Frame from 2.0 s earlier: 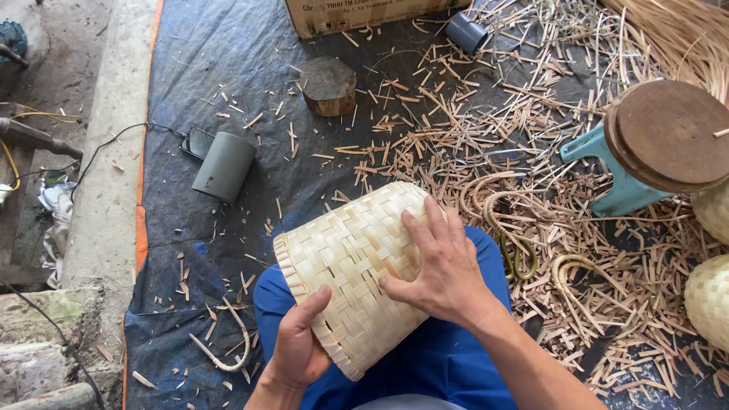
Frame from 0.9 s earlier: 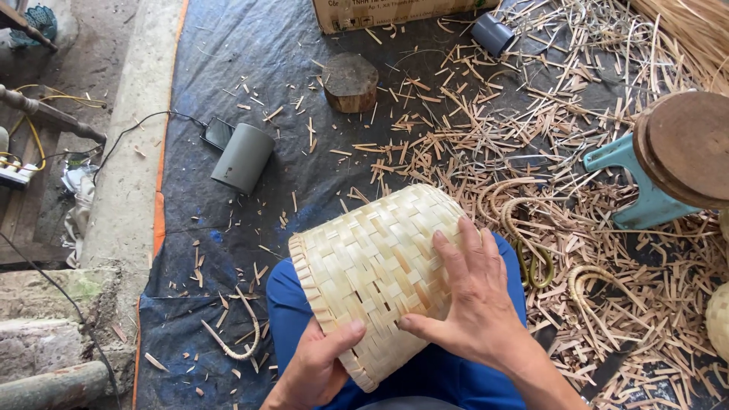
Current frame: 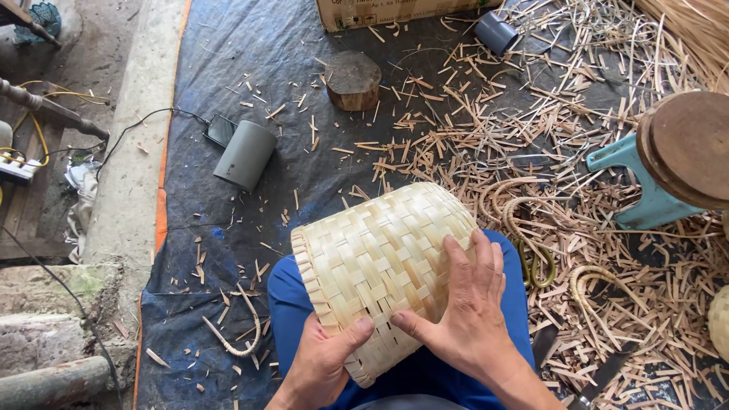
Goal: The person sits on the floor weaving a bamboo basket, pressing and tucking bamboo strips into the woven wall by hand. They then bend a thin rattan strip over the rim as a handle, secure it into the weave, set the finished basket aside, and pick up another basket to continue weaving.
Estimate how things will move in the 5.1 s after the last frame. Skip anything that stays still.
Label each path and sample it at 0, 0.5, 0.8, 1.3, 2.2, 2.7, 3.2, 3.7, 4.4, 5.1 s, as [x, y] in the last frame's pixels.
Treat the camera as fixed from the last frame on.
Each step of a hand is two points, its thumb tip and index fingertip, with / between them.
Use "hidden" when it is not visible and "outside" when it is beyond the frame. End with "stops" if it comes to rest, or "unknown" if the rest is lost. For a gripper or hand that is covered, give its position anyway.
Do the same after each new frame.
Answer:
woven bamboo basket: [382, 279] [384, 280] [386, 283] [382, 278] [387, 274] [390, 273] [395, 268] [387, 278] [391, 277] [378, 274]
left hand: [368, 322]/[375, 288] [365, 318]/[378, 286] [355, 309]/[369, 281] [357, 311]/[370, 287] [353, 316]/[369, 296] [363, 318]/[380, 299] [395, 340]/[405, 314] [341, 319]/[358, 289] [352, 319]/[372, 280] [350, 305]/[364, 279]
right hand: [396, 321]/[452, 239] [403, 319]/[448, 233] [383, 324]/[413, 232] [381, 321]/[410, 235] [388, 339]/[375, 308] [395, 339]/[377, 310] [404, 317]/[413, 315] [473, 282]/[492, 260] [412, 294]/[465, 219] [382, 315]/[431, 219]

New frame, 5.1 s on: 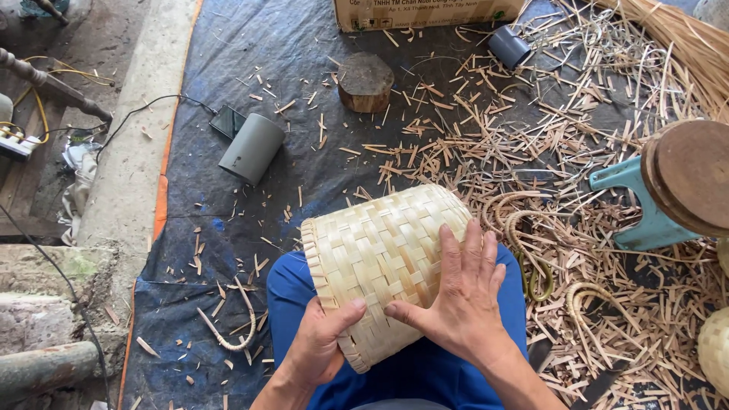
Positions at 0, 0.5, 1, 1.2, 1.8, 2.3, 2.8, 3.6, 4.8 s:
woven bamboo basket: [390, 273] [388, 278] [391, 279] [397, 275] [396, 277] [399, 288] [392, 276] [388, 276] [404, 286]
left hand: [361, 302]/[374, 278] [346, 320]/[376, 287] [354, 309]/[383, 284] [364, 312]/[389, 285] [386, 330]/[405, 289] [305, 258]/[358, 249] [325, 251]/[372, 247] [307, 263]/[359, 253] [269, 230]/[355, 227]
right hand: [390, 314]/[446, 222] [412, 308]/[456, 233] [401, 303]/[454, 228] [406, 307]/[430, 264] [418, 307]/[432, 300] [494, 279]/[524, 227] [425, 294]/[472, 228] [412, 305]/[423, 275] [488, 257]/[494, 215]

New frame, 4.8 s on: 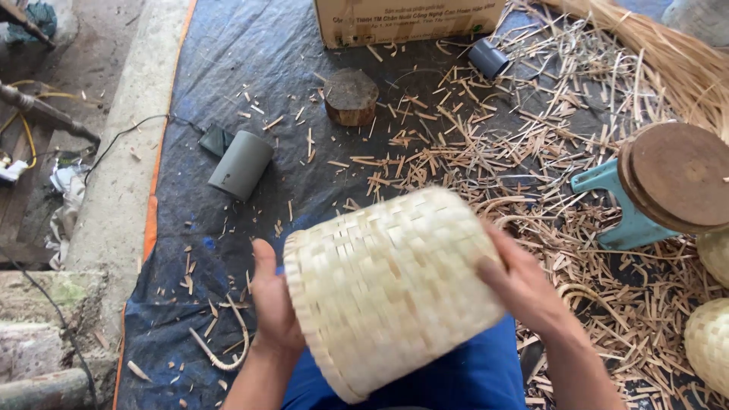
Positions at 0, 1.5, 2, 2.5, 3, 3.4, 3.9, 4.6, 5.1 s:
woven bamboo basket: [393, 290] [347, 259] [304, 280] [274, 294] [251, 304] [293, 289] [317, 293] [343, 270] [404, 319]
U-shaped rattan handle: hidden hidden [378, 221] [396, 237] [428, 218] [381, 212] [418, 258] [447, 274] [533, 187]
right hand: [473, 258]/[478, 218] [430, 278]/[407, 233] [388, 289]/[390, 279] [401, 248]/[402, 249] [424, 232]/[420, 224] [363, 265]/[370, 214] [395, 279]/[399, 232] [441, 288]/[441, 242] [562, 176]/[533, 163]

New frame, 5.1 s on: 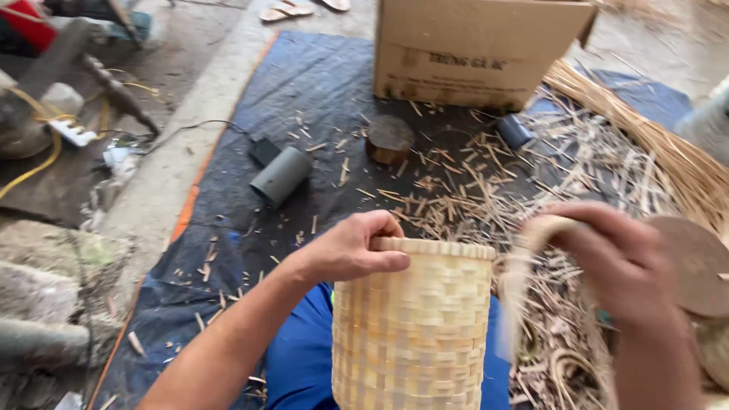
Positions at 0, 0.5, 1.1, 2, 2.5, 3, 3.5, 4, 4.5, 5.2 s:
woven bamboo basket: [412, 330] [414, 325] [421, 339] [447, 320] [447, 325] [450, 325] [451, 322] [447, 322] stops
U-shaped rattan handle: [544, 233] [447, 238] [465, 248] [493, 233] [494, 236] [515, 225] [499, 234] [505, 234] [507, 223] [481, 243]
left hand: [403, 261]/[393, 250] [408, 300]/[404, 225] [417, 324]/[420, 229] [437, 315]/[424, 280] [439, 325]/[428, 287] [443, 334]/[426, 295] [453, 342]/[427, 297] [452, 358]/[424, 318] [449, 361]/[424, 323] [454, 356]/[423, 321]
right hand: [570, 230]/[546, 215] [445, 236]/[433, 233] [456, 247]/[448, 243] [505, 227]/[492, 226] [508, 234]/[493, 231] [519, 223]/[513, 218] [492, 243]/[484, 233] [496, 236]/[491, 236] [505, 223]/[499, 227] [463, 249]/[463, 247]

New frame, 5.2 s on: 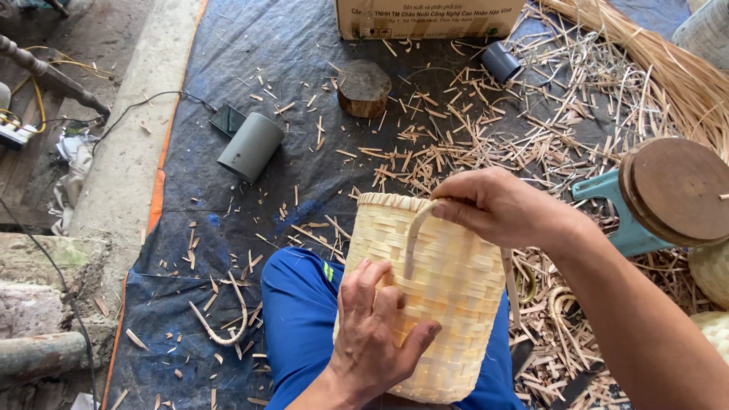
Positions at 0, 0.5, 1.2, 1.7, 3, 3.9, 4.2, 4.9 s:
woven bamboo basket: [423, 298] [408, 303] [390, 277] [392, 286] [396, 294] [396, 271] [400, 271] [397, 285]
U-shaped rattan handle: [450, 207] [412, 208] [382, 187] [381, 188] [380, 207] [377, 182] [379, 182] [393, 198]
left hand: [434, 326]/[398, 296] [386, 219]/[394, 206] [366, 187]/[379, 183] [348, 179]/[373, 197] [356, 191]/[384, 206] [420, 314]/[409, 282] [423, 309]/[409, 283] [359, 218]/[333, 188]
right hand: [433, 215]/[434, 212] [450, 223]/[433, 199] [402, 250]/[401, 183] [408, 246]/[400, 191] [399, 226]/[414, 229] [388, 192]/[402, 198] [387, 193]/[401, 198] [408, 220]/[424, 225]

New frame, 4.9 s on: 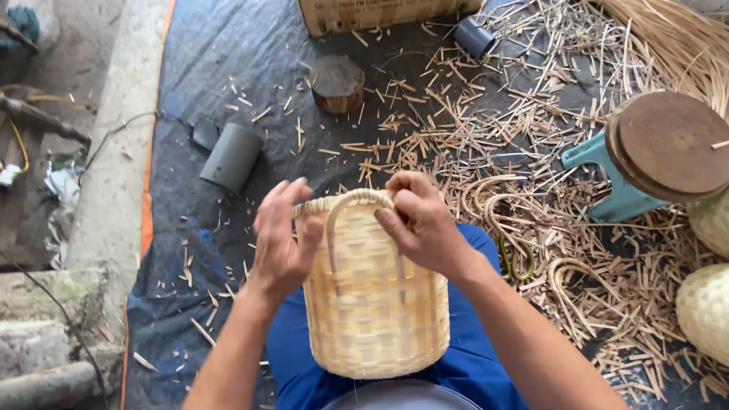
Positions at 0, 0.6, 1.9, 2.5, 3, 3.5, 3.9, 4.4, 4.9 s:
woven bamboo basket: [374, 287] [377, 290] [373, 265] [399, 310] [410, 313] [404, 311] [405, 318] [399, 298] [400, 299]
U-shaped rattan handle: [362, 198] [370, 208] [319, 209] [323, 333] [332, 341] [309, 338] [340, 346] [314, 316] [324, 313]
left hand: [325, 224]/[298, 196] [329, 210]/[325, 214] [317, 286]/[301, 250] [340, 324]/[328, 285] [339, 331]/[336, 299] [343, 352]/[325, 300] [352, 318]/[349, 312] [343, 369]/[335, 320] [359, 361]/[336, 339]
right hand: [379, 219]/[397, 221] [379, 220]/[392, 221] [455, 201]/[437, 181] [437, 273]/[414, 234] [447, 276]/[425, 238] [444, 270]/[421, 239] [434, 285]/[417, 248] [434, 252]/[415, 225] [419, 241]/[406, 224]

